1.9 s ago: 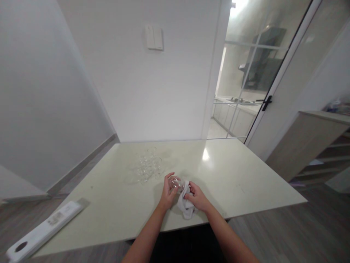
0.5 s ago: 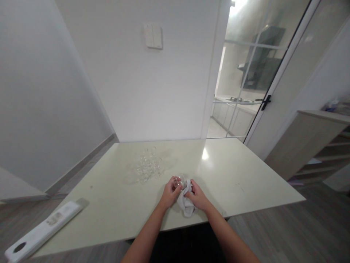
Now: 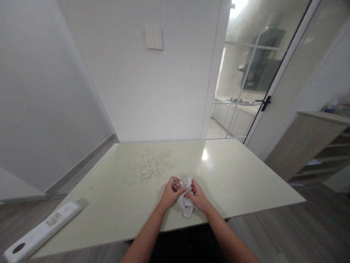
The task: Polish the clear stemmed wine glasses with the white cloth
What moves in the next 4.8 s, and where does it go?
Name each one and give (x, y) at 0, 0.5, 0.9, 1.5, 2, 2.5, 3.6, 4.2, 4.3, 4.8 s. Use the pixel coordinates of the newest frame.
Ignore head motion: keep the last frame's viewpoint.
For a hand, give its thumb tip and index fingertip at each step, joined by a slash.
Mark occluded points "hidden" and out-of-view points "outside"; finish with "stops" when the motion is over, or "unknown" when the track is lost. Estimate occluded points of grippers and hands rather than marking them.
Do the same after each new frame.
white cloth: (187, 202) (187, 198) (188, 198) (188, 197) (190, 199) (188, 201) (213, 161) (212, 161) (214, 164) (201, 179)
clear stemmed wine glass: (179, 183) (175, 182) (175, 183) (170, 181) (181, 183) (188, 183) (214, 152) (212, 152) stops
left hand: (185, 189)/(180, 182) (181, 185)/(176, 179) (181, 186)/(173, 174) (178, 182)/(168, 171) (183, 187)/(174, 171) (185, 191)/(182, 173) (182, 185)/(182, 185) (182, 185)/(183, 185) (181, 184)/(182, 184) (186, 194)/(183, 177)
right hand: (184, 194)/(186, 185) (187, 187)/(186, 185) (188, 186)/(186, 182) (187, 188)/(186, 184) (189, 191)/(187, 183) (187, 193)/(190, 178) (210, 149)/(215, 145) (208, 150)/(216, 144) (215, 151)/(222, 150) (208, 173)/(196, 170)

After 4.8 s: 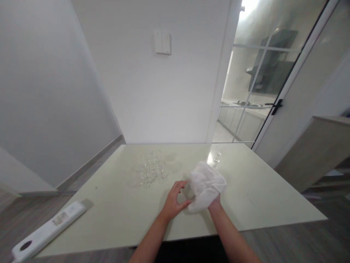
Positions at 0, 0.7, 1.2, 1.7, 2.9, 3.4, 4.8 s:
white cloth: (206, 186) (193, 191) (193, 190) hidden (188, 197) (187, 194) (187, 205)
clear stemmed wine glass: (161, 170) (161, 170) (164, 174) (184, 185) (181, 189) (181, 188) (181, 196)
left hand: (191, 201)/(188, 183) (167, 182)/(159, 176) (169, 176)/(161, 172) (185, 192)/(188, 180) (175, 188)/(176, 182) (172, 181)/(175, 184) (168, 182)/(173, 188)
right hand: (214, 180)/(201, 176) (205, 180)/(191, 178) (206, 178)/(194, 175) unknown

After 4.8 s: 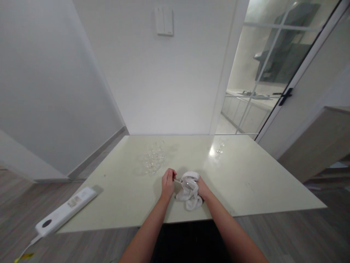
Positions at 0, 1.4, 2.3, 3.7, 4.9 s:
white cloth: (190, 191) (194, 187) (189, 187) (187, 191) (186, 183)
clear stemmed wine glass: (185, 183) (190, 178) (187, 172) (183, 173) (175, 169)
left hand: (172, 170)/(176, 176) (181, 174)/(181, 176) (185, 176)/(183, 171) (184, 175)/(184, 168) (170, 168)/(170, 161)
right hand: (188, 182)/(185, 180) (195, 173)/(191, 175) (186, 180)/(184, 180) (182, 185)/(181, 186) (190, 172)/(186, 171)

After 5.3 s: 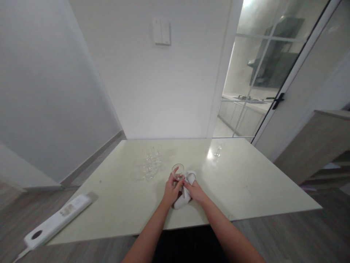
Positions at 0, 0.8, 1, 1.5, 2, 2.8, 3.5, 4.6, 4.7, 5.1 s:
white cloth: (185, 191) (192, 184) (193, 183) (209, 174) (221, 170) (215, 173) stops
clear stemmed wine glass: (179, 174) (187, 177) (189, 176) (208, 166) (218, 163) (218, 162) (219, 161) stops
left hand: (183, 180)/(177, 168) (185, 182)/(182, 169) (186, 183)/(184, 170) (188, 187)/(190, 181) (188, 185)/(189, 184) stops
right hand: (183, 181)/(181, 177) (187, 181)/(189, 173) (187, 182)/(189, 174) (203, 169)/(206, 165) (219, 166)/(221, 165) (213, 171)/(215, 170) (213, 169)/(216, 169) stops

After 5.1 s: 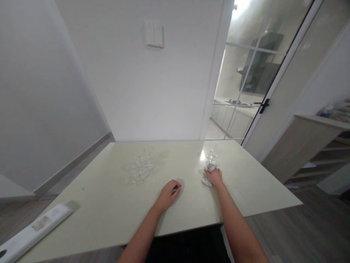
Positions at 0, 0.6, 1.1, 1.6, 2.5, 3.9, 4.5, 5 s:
white cloth: (209, 175) (209, 174) (209, 174) (207, 171) (187, 178) (188, 181) (188, 181) (185, 185)
clear stemmed wine glass: hidden hidden hidden (139, 177) (139, 177) (139, 177) (152, 180) (179, 184)
left hand: (180, 188)/(182, 188) (181, 188)/(182, 189) (181, 188)/(182, 189) (181, 188)/(181, 183) (185, 198)/(190, 187) (151, 176)/(129, 178) (160, 178)/(148, 171) (176, 188)/(177, 177)
right hand: (206, 169)/(207, 169) (206, 169)/(209, 170) (206, 169)/(208, 170) (201, 167)/(201, 166) unknown

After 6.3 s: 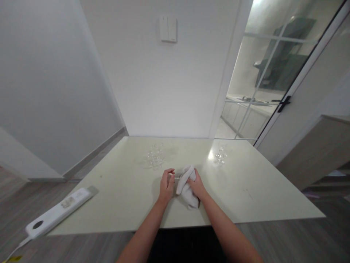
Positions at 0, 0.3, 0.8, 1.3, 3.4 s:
white cloth: (188, 186) (189, 186) (188, 188) (191, 196) (190, 192)
clear stemmed wine glass: (181, 179) (181, 180) (182, 182) (187, 186) (187, 175)
left hand: (173, 176)/(175, 172) (172, 175)/(176, 177) (174, 176)/(175, 180) (171, 175)/(174, 181) (178, 176)/(178, 179)
right hand: (187, 178)/(188, 172) (191, 174)/(189, 172) (191, 174)/(189, 173) (187, 181)/(186, 179) (188, 177)/(187, 175)

